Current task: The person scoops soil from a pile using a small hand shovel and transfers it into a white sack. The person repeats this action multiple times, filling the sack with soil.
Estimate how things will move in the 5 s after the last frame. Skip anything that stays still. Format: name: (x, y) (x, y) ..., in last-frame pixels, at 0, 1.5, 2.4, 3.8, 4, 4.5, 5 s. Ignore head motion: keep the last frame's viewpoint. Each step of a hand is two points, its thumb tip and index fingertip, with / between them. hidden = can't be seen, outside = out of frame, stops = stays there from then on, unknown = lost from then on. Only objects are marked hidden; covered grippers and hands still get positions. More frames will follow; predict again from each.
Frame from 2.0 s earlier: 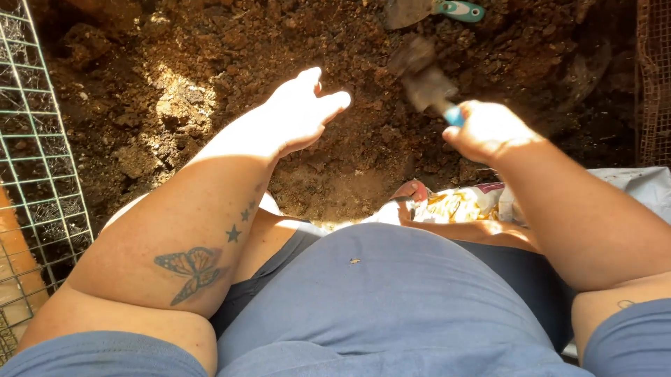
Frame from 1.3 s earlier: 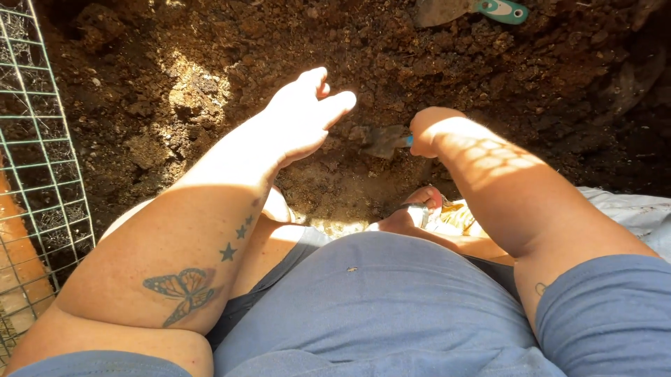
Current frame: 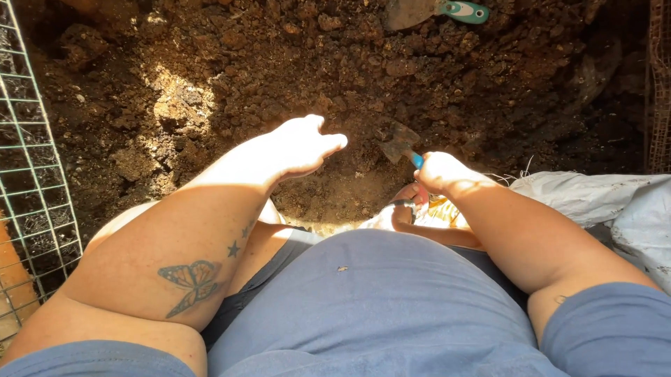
blue-handled hand shovel: (405, 148) (420, 19) (411, 179) (382, 90) (404, 152) (402, 90) (438, 114)
left hand: (338, 139)/(319, 123) (334, 144)/(311, 117) (333, 151)/(312, 134) (283, 124)/(259, 116) (288, 119)/(260, 105) (294, 129)/(265, 104) (307, 138)/(284, 109)
right hand: (416, 174)/(426, 169) (422, 66)/(422, 82) (443, 193)/(447, 186) (405, 122)/(412, 112) (438, 165)/(449, 161) (416, 122)/(433, 115) (457, 153)/(473, 139)

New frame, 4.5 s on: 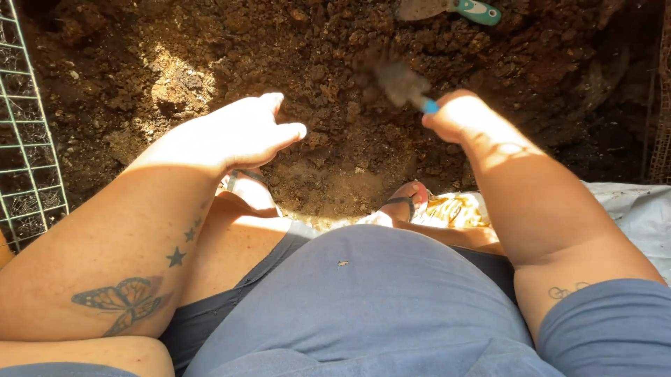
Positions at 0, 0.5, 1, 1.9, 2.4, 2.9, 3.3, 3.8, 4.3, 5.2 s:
blue-handled hand shovel: (409, 89) (444, 115) (424, 92) (436, 80) (551, 161) outside (634, 319) outside (501, 138) (420, 78)
left hand: (303, 124)/(272, 96) (315, 134)/(292, 103) (317, 133)/(298, 103) (330, 155)/(311, 131) (341, 164)/(313, 127) (334, 161)/(313, 123) (329, 162)/(311, 118) (335, 169)/(305, 154) (338, 159)/(316, 117) (344, 140)/(317, 112)
right hand: (422, 122)/(439, 116) (461, 156)/(478, 142) (427, 122)/(436, 131) (440, 129)/(444, 122) (540, 214)/(551, 214) outside/(648, 350) (628, 370)/(647, 353) (639, 364)/(667, 357) (506, 190)/(506, 201) (419, 101)/(420, 112)

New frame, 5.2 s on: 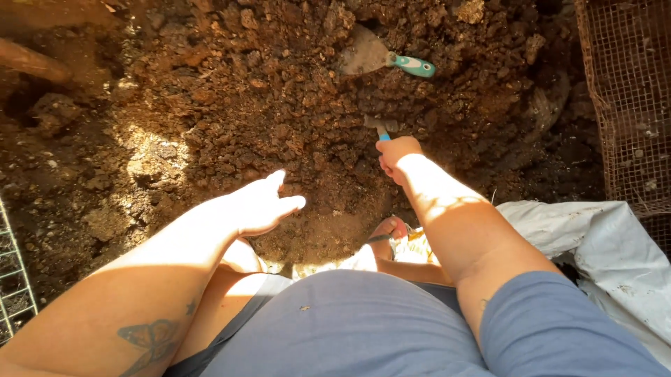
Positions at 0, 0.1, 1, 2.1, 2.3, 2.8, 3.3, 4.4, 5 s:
blue-handled hand shovel: (379, 126) (376, 125) (383, 148) (578, 271) (636, 329) (596, 357) (622, 372) (615, 276) (417, 171)
left hand: (303, 202)/(279, 175) (311, 204)/(284, 178) (313, 227)/(294, 190) (310, 229)/(295, 199) (316, 229)/(298, 195) (302, 245)/(287, 202) (302, 246)/(287, 203) (305, 243)/(287, 193) (297, 210)/(290, 198)
right hand: (380, 147)/(384, 155) (375, 146)/(377, 152) (396, 183)/(395, 194) (568, 318)/(573, 299) (621, 371)/(622, 356) outside outside (604, 339)/(611, 316) (433, 202)/(441, 216)

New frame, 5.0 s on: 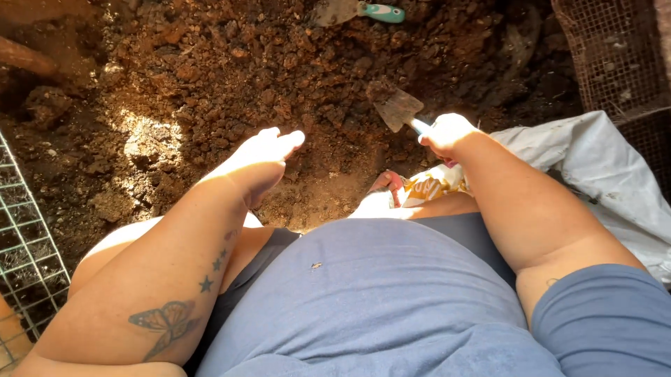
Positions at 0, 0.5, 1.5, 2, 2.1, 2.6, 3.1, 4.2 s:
blue-handled hand shovel: (404, 113) (421, 123) (390, 95) (372, 87) (365, 82) (386, 98) (453, 120) (594, 247)
left hand: (291, 140)/(284, 137) (302, 140)/(286, 136) (308, 141)/(283, 141) (307, 152)/(281, 141) (308, 152)/(284, 141) (305, 166)/(285, 142) (326, 180)/(301, 150) (307, 193)/(286, 172)
right hand: (422, 141)/(432, 153) (432, 157)/(440, 163) (393, 124)/(402, 128) (384, 119)/(385, 126) (379, 116)/(380, 123) (402, 139)/(406, 146) (456, 162)/(460, 175) (591, 287)/(608, 280)

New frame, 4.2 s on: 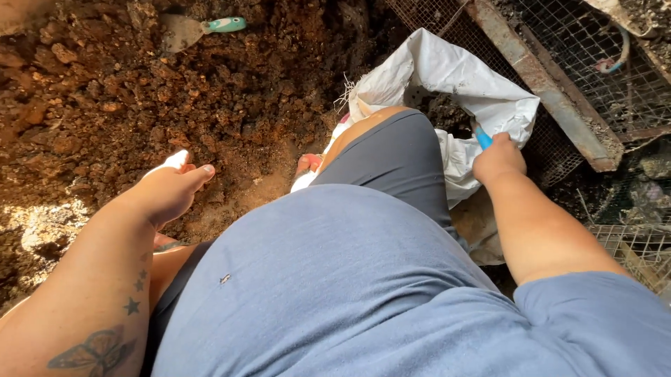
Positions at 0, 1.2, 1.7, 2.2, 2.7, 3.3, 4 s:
blue-handled hand shovel: (474, 126) (368, 36) (278, 89) (321, 118) (340, 64) (341, 108) (343, 50)
left hand: (209, 173)/(188, 171) (201, 152)/(165, 137) (202, 153)/(173, 143) (204, 144)/(178, 139) (207, 142)/(184, 136) (207, 145)/(186, 145) (214, 153)/(191, 149)
right hand: (487, 155)/(497, 145) (387, 91)/(395, 73) (312, 111)/(323, 107) (354, 132)/(355, 130) (374, 46)/(377, 56) (360, 119)/(374, 117) (381, 55)/(377, 49)

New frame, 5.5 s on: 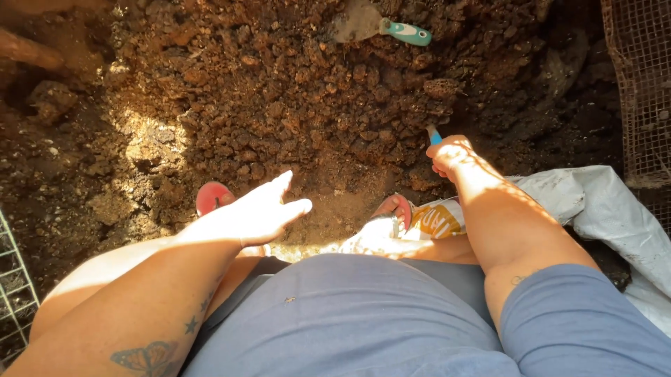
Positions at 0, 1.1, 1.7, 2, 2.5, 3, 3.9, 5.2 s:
blue-handled hand shovel: (431, 127) (442, 140) (606, 236) outside (597, 309) (604, 341) (608, 350) (415, 165)
left hand: (309, 205)/(284, 175) (311, 231)/(293, 186) (318, 243)/(295, 192) (304, 230)/(288, 183) (298, 229)/(279, 194) (293, 231)/(279, 196) (297, 242)/(278, 202) (292, 210)/(274, 171)
right hand: (431, 154)/(434, 162) (442, 186)/(448, 197) (581, 269)/(589, 274) (651, 338)/(654, 343) (580, 337)/(590, 334) outside/(598, 370) outside/(611, 369) (458, 199)/(460, 202)

